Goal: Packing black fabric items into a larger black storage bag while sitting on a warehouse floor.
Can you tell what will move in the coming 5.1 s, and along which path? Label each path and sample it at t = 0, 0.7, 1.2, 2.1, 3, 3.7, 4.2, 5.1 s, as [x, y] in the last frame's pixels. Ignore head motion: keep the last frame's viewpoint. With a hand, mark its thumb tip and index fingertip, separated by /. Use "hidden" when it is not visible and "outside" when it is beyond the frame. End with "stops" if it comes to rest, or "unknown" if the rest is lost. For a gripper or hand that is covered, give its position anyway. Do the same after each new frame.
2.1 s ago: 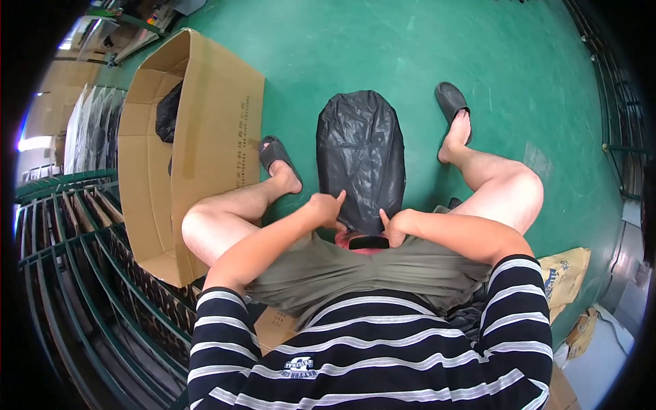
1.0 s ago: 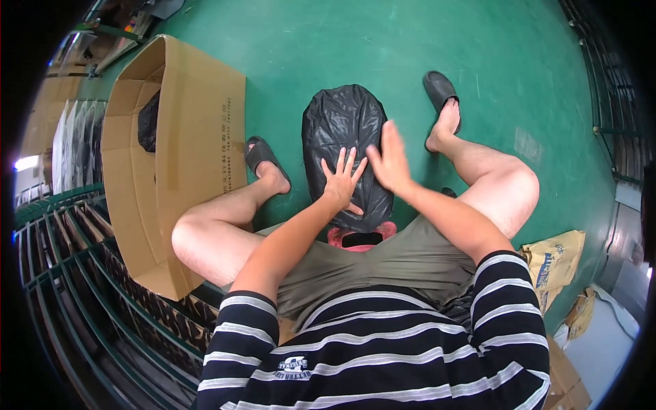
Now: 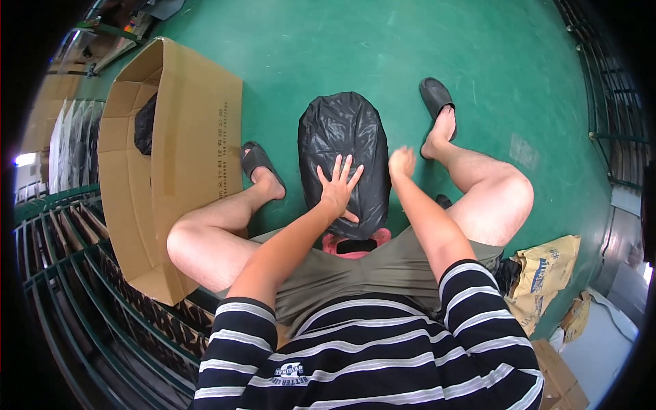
black fabric cover: hidden hidden hidden [437, 224] [493, 8] [368, 89] [334, 92] [350, 80]
right hand: [402, 149]/[405, 152] [376, 149]/[387, 154] [538, 137]/[532, 134] [427, 243]/[438, 248] [505, 46]/[512, 20] [376, 59]/[370, 48] [347, 73]/[347, 87] [383, 54]/[367, 67]

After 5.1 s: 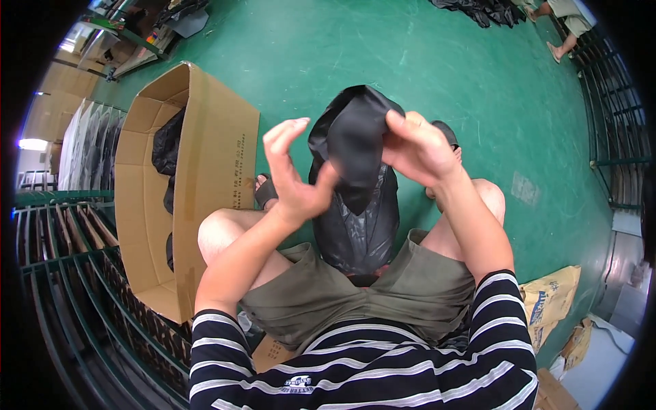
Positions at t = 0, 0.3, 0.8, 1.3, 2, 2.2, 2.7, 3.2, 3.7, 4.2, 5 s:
black fabric cover: [354, 141] [355, 131] [326, 187] [354, 165] [341, 176] [356, 183] [359, 210] [350, 215] [375, 199] [351, 205] [376, 204]
left hand: [336, 159]/[296, 119] [347, 154]/[304, 115] [289, 130]/[317, 127] [317, 136]/[321, 136] [276, 126]/[327, 142] [280, 162]/[330, 175] [330, 191]/[354, 192] [302, 178]/[333, 188] [310, 196]/[348, 208] [287, 190]/[344, 186] [267, 179]/[349, 215]
right hand: [390, 113]/[373, 129] [360, 143]/[341, 154] [363, 122]/[370, 101] [381, 115]/[365, 134] [386, 99]/[393, 125] [386, 103]/[397, 129] [380, 180]/[376, 171] [391, 168]/[393, 182] [405, 112]/[398, 128] [384, 133]/[386, 146] [414, 119]/[413, 134]

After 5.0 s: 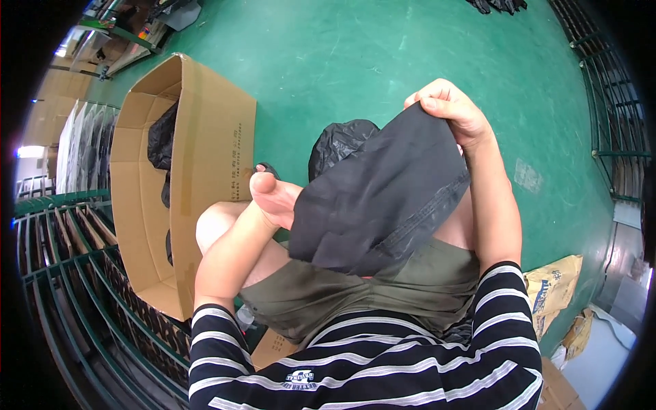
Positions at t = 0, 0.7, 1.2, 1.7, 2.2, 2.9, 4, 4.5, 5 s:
black fabric cover: [381, 193] [377, 185] [379, 206] [367, 201] [382, 202] [377, 192] [380, 185] [356, 215] [354, 144]
right hand: [419, 103]/[418, 119] [407, 92]/[405, 110] [408, 109]/[416, 125] [384, 127]/[398, 138] [401, 132]/[422, 135] [407, 61]/[410, 102] [423, 127]/[427, 133] [396, 128]/[400, 138] [391, 146]/[379, 151]

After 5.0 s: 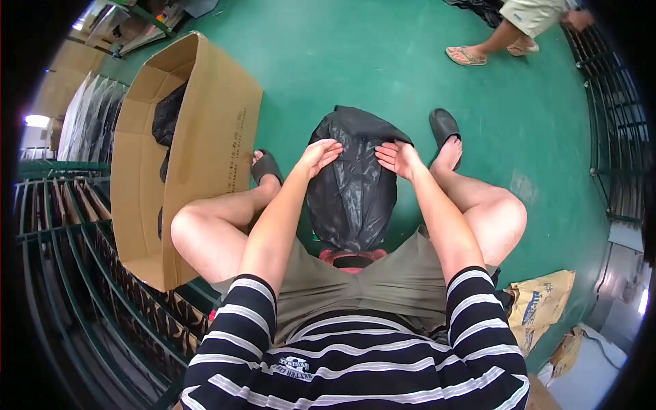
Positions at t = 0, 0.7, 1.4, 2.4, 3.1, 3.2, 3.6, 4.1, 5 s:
black fabric cover: [359, 133] [390, 125] [387, 120] [349, 159] [351, 182] [350, 183] [348, 187] [346, 186] [347, 192]
left hand: [333, 140]/[338, 141] [344, 204]/[340, 180] [363, 258]/[370, 234] [333, 154]/[316, 146] [310, 206]/[307, 211] [309, 205]/[306, 211] [309, 202]/[305, 207] [308, 201]/[310, 207] [302, 209]/[304, 214]
right hand: [395, 139]/[383, 143] [406, 150]/[403, 154] [414, 126]/[413, 131] [371, 176]/[377, 172] [386, 210]/[385, 209] [385, 211]/[386, 210] [388, 213]/[388, 215] [398, 185]/[396, 187] [388, 210]/[391, 214]

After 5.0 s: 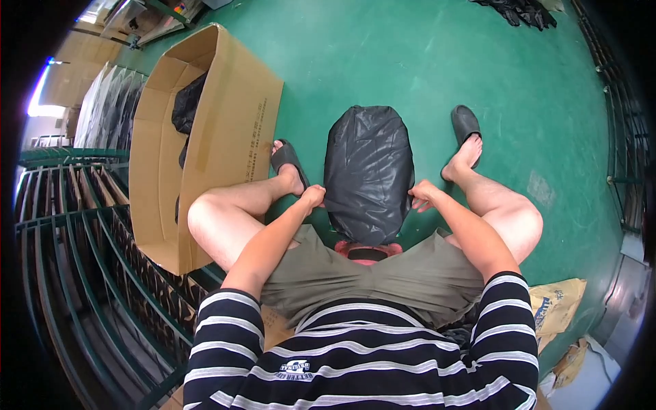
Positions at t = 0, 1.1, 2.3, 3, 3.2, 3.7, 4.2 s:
left hand: [324, 190]/[326, 195] [323, 209]/[322, 203] [363, 145]/[342, 120] [352, 170]/[332, 143] [341, 217]/[362, 191] [349, 244]/[356, 234] [358, 241]/[355, 240]
right hand: [407, 193]/[410, 198] [366, 235]/[364, 238] [360, 130]/[365, 114] [379, 221]/[382, 188] [386, 248]/[372, 227] [381, 258]/[374, 248] [496, 285]/[494, 285]

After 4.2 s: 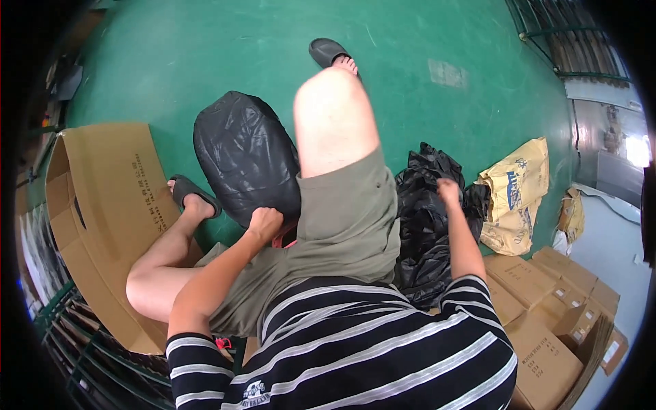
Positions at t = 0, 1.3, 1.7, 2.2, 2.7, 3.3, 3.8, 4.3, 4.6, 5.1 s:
black fabric cover: hidden [432, 191] [466, 100] [176, 189] [174, 176] [166, 149] [183, 130] [203, 201] [207, 192] [214, 201]
left hand: [275, 225]/[272, 225] [270, 226]/[267, 228] [271, 226]/[267, 226] [216, 76]/[220, 89] [206, 99]/[215, 106] [171, 161]/[193, 156] [161, 156]/[184, 153] [144, 199]/[207, 164] [174, 203]/[202, 189] [184, 206]/[222, 192]
right hand: [438, 181]/[437, 182] [430, 202]/[431, 204] [540, 100]/[524, 102] [205, 300]/[200, 297] [175, 241]/[174, 220] [186, 20]/[191, 30] [182, 54]/[195, 60] [167, 142]/[190, 138] [184, 135]/[208, 125] [183, 148]/[209, 146]

